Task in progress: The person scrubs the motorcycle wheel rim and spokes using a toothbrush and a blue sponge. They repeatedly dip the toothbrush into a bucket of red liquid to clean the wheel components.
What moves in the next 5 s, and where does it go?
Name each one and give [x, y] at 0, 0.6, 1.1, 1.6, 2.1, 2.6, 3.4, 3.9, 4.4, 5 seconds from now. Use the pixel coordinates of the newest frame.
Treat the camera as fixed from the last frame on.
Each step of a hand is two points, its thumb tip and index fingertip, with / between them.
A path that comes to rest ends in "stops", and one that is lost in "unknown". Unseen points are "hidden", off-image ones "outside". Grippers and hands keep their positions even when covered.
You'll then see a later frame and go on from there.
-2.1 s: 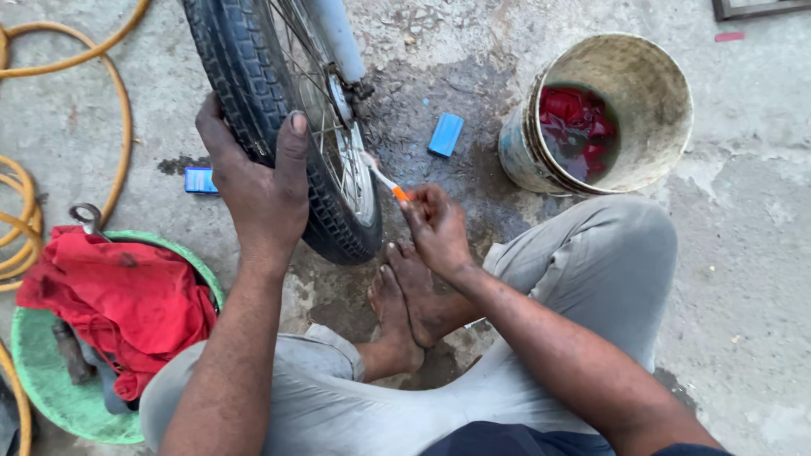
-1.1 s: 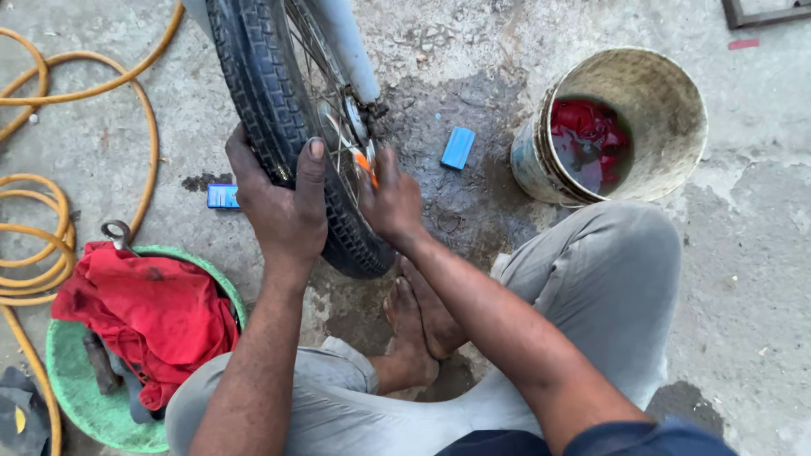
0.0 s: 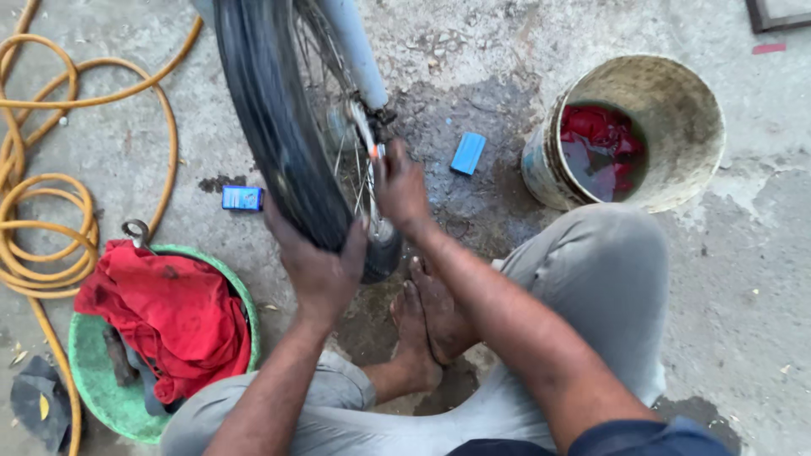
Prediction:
orange and white toothbrush: [369, 139] [387, 135] [401, 131] [392, 150] [391, 143] [392, 128] [392, 135] [385, 128] [399, 142] [389, 130]
spoked motorcycle wheel: [319, 120] [342, 123] [329, 115] [325, 118] [335, 124] [338, 105] [335, 104] [326, 119] [332, 141] [337, 122]
left hand: [361, 213]/[260, 175] [404, 234]/[306, 194] [379, 193]/[280, 152] [360, 185]/[256, 138] [373, 188]/[288, 137] [351, 102]/[255, 50] [371, 178]/[269, 128] [368, 187]/[282, 146] [354, 115]/[258, 80] [354, 170]/[288, 138]
right hand: [379, 152]/[386, 152] [407, 154]/[414, 157] [411, 158]/[418, 158] [397, 155]/[407, 155] [395, 154]/[407, 159] [398, 153]/[412, 164] [399, 160]/[417, 171] [401, 165]/[412, 170] [406, 166]/[421, 179] [401, 165]/[416, 175]

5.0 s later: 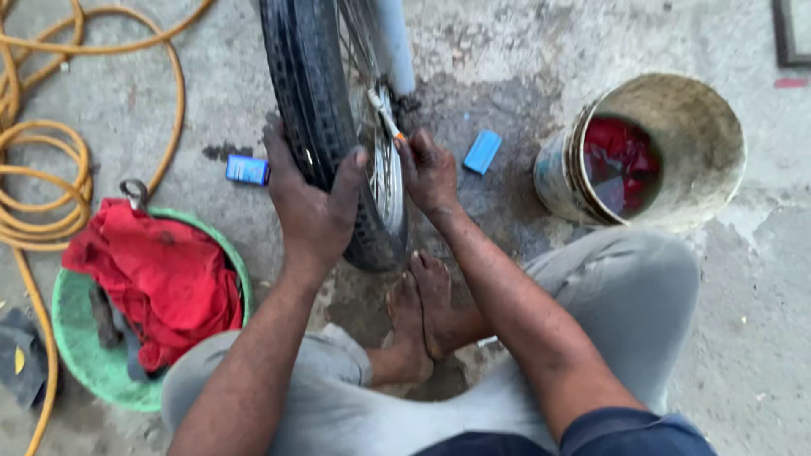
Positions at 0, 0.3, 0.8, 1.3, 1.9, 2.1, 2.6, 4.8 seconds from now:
orange and white toothbrush: [389, 120] [392, 131] [378, 134] [389, 152] [383, 136] [386, 154] [398, 181] hidden
spoked motorcycle wheel: [342, 108] [345, 104] [339, 121] [343, 113] [338, 117] [340, 112] [335, 112] [346, 172]
left hand: [357, 157]/[291, 120] [356, 102]/[296, 65] [366, 177]/[304, 136] [353, 132]/[291, 91] [332, 115]/[284, 85] [348, 150]/[289, 109] [328, 113]/[274, 76] [402, 175]/[392, 164]
right hand: [399, 157]/[413, 167] [397, 162]/[412, 171] [394, 167]/[409, 176] [398, 165]/[411, 176] [395, 170]/[409, 182] [396, 171]/[409, 184] [404, 180]/[415, 183] [580, 168]/[590, 168]

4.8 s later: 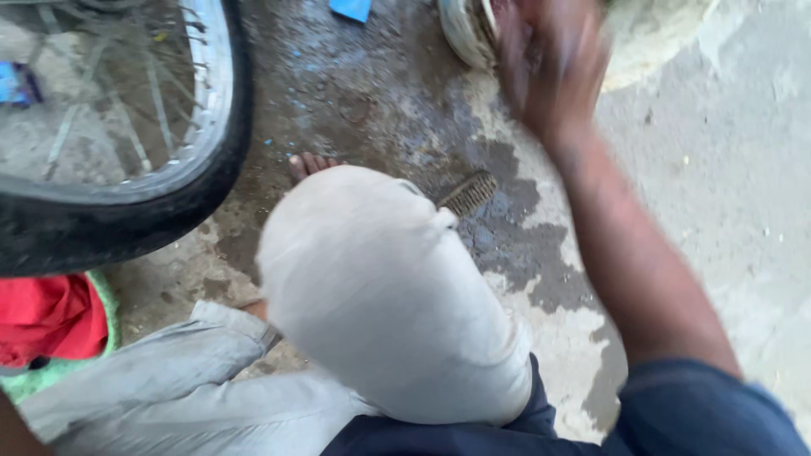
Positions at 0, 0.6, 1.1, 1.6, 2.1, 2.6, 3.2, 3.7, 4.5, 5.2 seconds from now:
spoked motorcycle wheel: [89, 63] outside outside outside outside outside outside outside outside outside
blue soap bar: [351, 6] [351, 6] [351, 6] outside [388, 16] [285, 27] [226, 27] [351, 117] [386, 100] [386, 100]
dark scrub brush: [466, 195] hidden hidden outside outside outside [227, 79] outside outside hidden
left hand: [131, 76]/[135, 47] outside outside [414, 55]/[424, 4] [400, 34]/outside [228, 20]/outside [201, 34]/outside [320, 57]/[327, 53] [349, 22]/outside outside
right hand: [507, 12]/[522, 10] [444, 184]/[461, 181] [508, 59]/[505, 34] outside outside outside [219, 77]/[231, 6] outside outside unknown

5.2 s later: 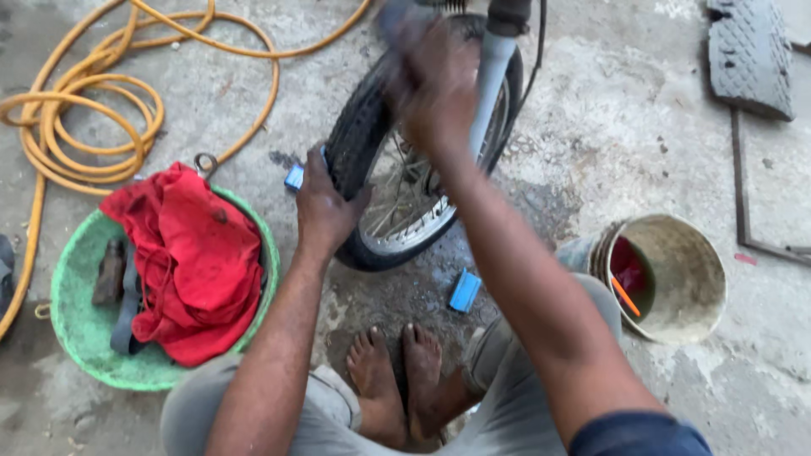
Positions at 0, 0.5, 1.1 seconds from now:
spoked motorcycle wheel: [421, 149] [417, 151] [407, 136]
dark scrub brush: [403, 41] [339, 126] [362, 46]
left hand: [367, 191]/[325, 146] [363, 187]/[320, 148] [354, 179]/[299, 140]
right hand: [386, 75]/[395, 36] [357, 157]/[343, 116] [365, 82]/[355, 41]

